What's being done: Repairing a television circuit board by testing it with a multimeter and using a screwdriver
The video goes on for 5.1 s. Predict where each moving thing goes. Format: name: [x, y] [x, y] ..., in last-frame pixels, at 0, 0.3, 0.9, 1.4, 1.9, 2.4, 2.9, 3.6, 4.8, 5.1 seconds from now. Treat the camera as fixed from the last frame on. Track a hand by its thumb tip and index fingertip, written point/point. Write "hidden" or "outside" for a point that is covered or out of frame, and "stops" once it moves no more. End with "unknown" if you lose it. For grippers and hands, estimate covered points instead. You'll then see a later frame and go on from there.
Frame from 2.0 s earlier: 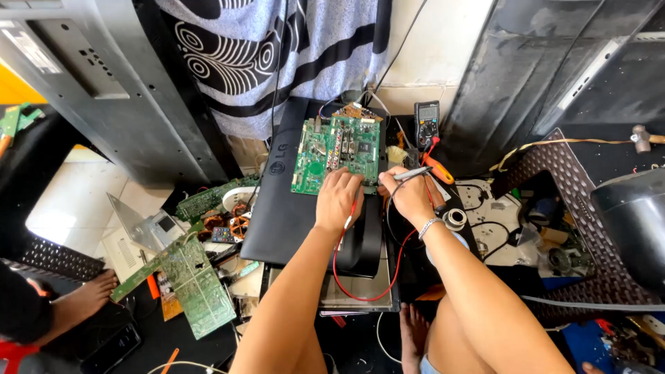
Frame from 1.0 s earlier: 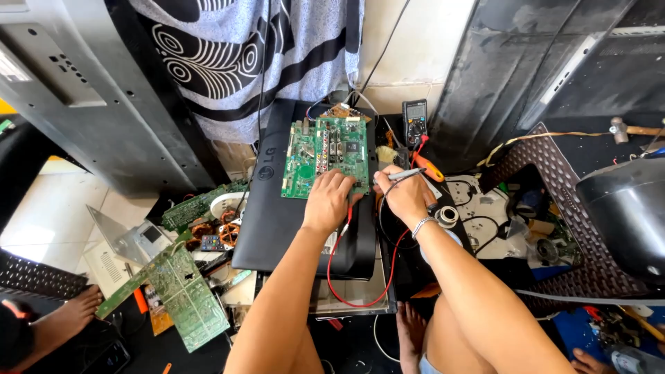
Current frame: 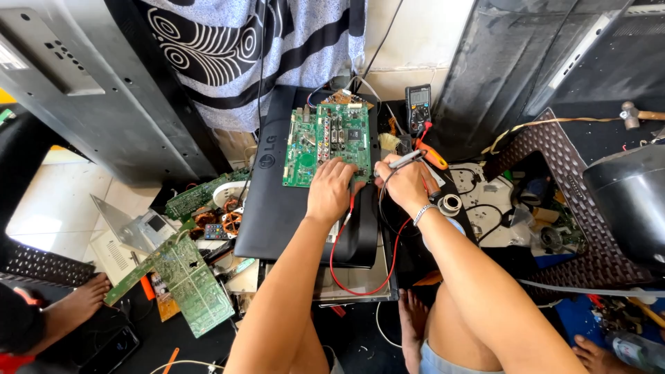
dark green TV board with metal tuner: [343, 137] [343, 137] [344, 137] [340, 151] [340, 154] [347, 146] [344, 143] [326, 177] stops
red multimeter probe: [351, 204] [351, 204] [353, 202] [352, 200] [346, 201] [327, 193] [307, 192] [284, 193] hidden hidden
grey multimeter probe with black lead: [405, 159] [405, 159] [403, 161] [404, 158] [398, 161] [404, 159] [375, 164] [366, 159] hidden hidden
pink and white toothbrush: hidden hidden hidden hidden hidden hidden hidden hidden [361, 136] [375, 143]
left hand: [366, 183]/[355, 170] [366, 183]/[355, 170] [366, 182]/[355, 169] [361, 176]/[357, 174] [357, 178]/[354, 178] [335, 157]/[332, 147] [316, 168]/[313, 159] [292, 175]/[286, 171] [320, 178]/[294, 179] [314, 175]/[297, 176]
right hand: [377, 164]/[378, 174] [381, 161]/[380, 172] [375, 165]/[376, 174] [376, 160]/[377, 169] [370, 159]/[370, 163] [380, 149]/[380, 148] [358, 162]/[368, 138] [358, 166]/[363, 135] [385, 143]/[382, 137] [383, 143]/[388, 140]

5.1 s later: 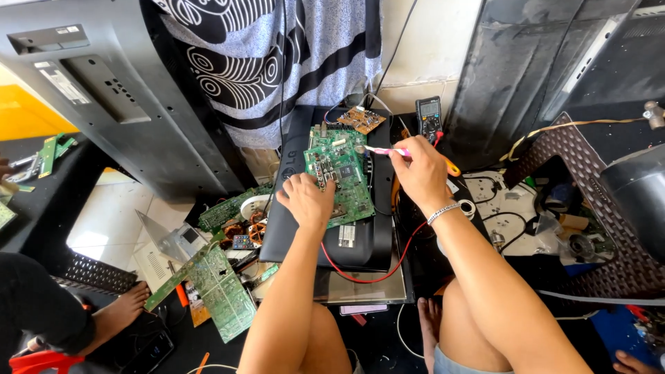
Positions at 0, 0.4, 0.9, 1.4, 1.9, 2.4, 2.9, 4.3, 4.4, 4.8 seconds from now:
dark green TV board with metal tuner: [340, 184] [341, 180] [339, 180] [345, 171] [346, 168] [347, 165] [347, 169] [346, 172] [348, 166] [320, 150]
pink and white toothbrush: [384, 152] [387, 144] [356, 159] [363, 201] [357, 185] [364, 197] [358, 173] [365, 173] [377, 165] [367, 145]
left hand: [330, 184]/[315, 186] [333, 179]/[320, 176] [361, 218]/[327, 169] [364, 210]/[328, 163] [365, 213]/[330, 163] [361, 210]/[332, 164] [362, 210]/[334, 165] [342, 188]/[319, 182] [339, 185]/[321, 179] [306, 172]/[299, 172]
right hand: [392, 151]/[397, 148] [400, 154]/[396, 153] [369, 179]/[369, 177] [374, 225]/[370, 213] [366, 211]/[358, 199] [374, 221]/[368, 210] [372, 202]/[360, 184] [373, 194]/[378, 195] [374, 188]/[381, 190] [366, 167]/[366, 174]

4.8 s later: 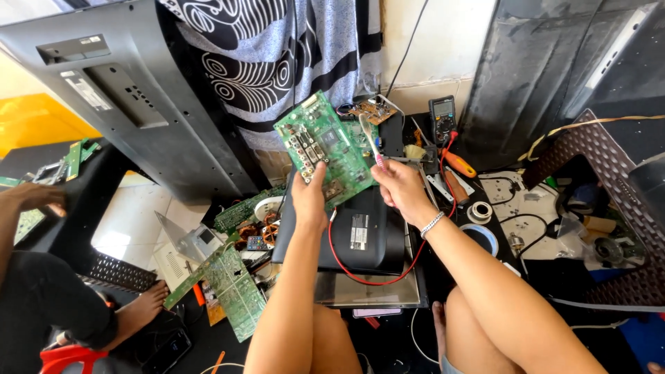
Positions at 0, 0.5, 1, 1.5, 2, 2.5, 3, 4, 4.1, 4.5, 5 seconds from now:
dark green TV board with metal tuner: [324, 152] [265, 177] [289, 186] [339, 154] [337, 124] stops
bright green TV board with blue port: [359, 140] [342, 154] [352, 126] [379, 114] [328, 163] [284, 167] [288, 159] [337, 173] [337, 175] [341, 168] [341, 168]
pink and white toothbrush: [373, 145] [349, 167] [412, 116] [464, 111] [384, 135] [357, 164] [361, 160] [396, 183] stops
orange soldering iron: hidden hidden hidden hidden hidden hidden hidden hidden hidden [489, 230] [476, 226]
left hand: [313, 173]/[306, 173] [269, 191]/[260, 199] [284, 193]/[275, 201] [317, 154]/[307, 155] [274, 161]/[300, 179] [245, 179]/[244, 187] [253, 184]/[250, 180] [314, 193]/[326, 209] [317, 198]/[325, 216] [330, 187]/[331, 192] [321, 173]/[323, 171]
right hand: [372, 168]/[372, 175] [361, 188]/[359, 167] [396, 136]/[394, 131] [443, 130]/[436, 124] [384, 159]/[375, 147] [368, 180]/[368, 186] [371, 172]/[375, 175] [451, 156]/[445, 159] [481, 150]/[475, 149] [545, 199]/[539, 199] [475, 248]/[471, 244]

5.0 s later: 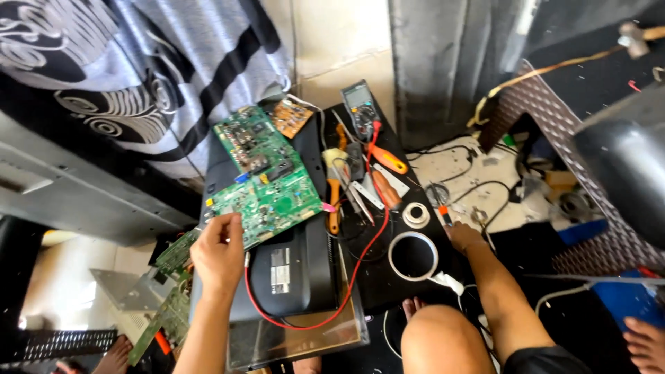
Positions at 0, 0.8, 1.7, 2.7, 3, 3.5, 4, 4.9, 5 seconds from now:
orange soldering iron: [445, 213] [484, 157] [307, 211] stops
left hand: [234, 220]/[236, 217] [247, 218]/[245, 215] [273, 221]/[259, 206] stops
right hand: [449, 234]/[445, 229] [502, 159]/[508, 144] [332, 194]/[326, 187] stops

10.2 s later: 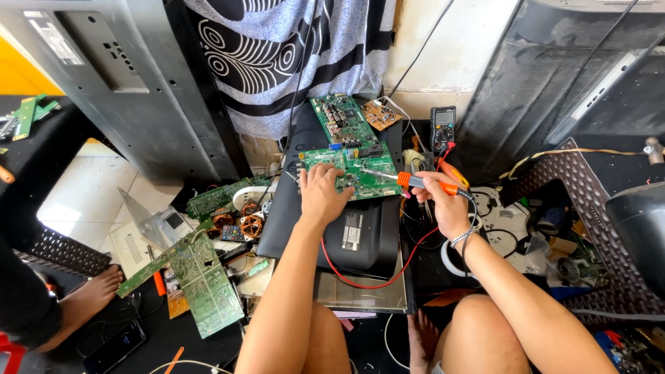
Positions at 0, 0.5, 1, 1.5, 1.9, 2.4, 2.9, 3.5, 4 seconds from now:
orange soldering iron: [418, 182] [426, 177] [523, 181] [515, 254] [467, 255] hidden hidden hidden hidden
thin metal screwdriver: hidden hidden hidden hidden hidden hidden hidden [418, 188] [440, 164]
left hand: [352, 192]/[342, 176] [352, 192]/[341, 176] [340, 193]/[334, 184] [333, 191]/[330, 184] [332, 184]/[332, 177] [325, 176]/[322, 169] [334, 195]/[328, 180] [339, 184]/[333, 171] [334, 186]/[327, 172]
right hand: [425, 178]/[417, 175] [435, 175]/[427, 168] [546, 182]/[528, 175] [503, 253]/[510, 244] [471, 266]/[463, 253] [478, 230]/[476, 222] [432, 178]/[424, 175] [416, 208]/[416, 208] [434, 163]/[435, 158]

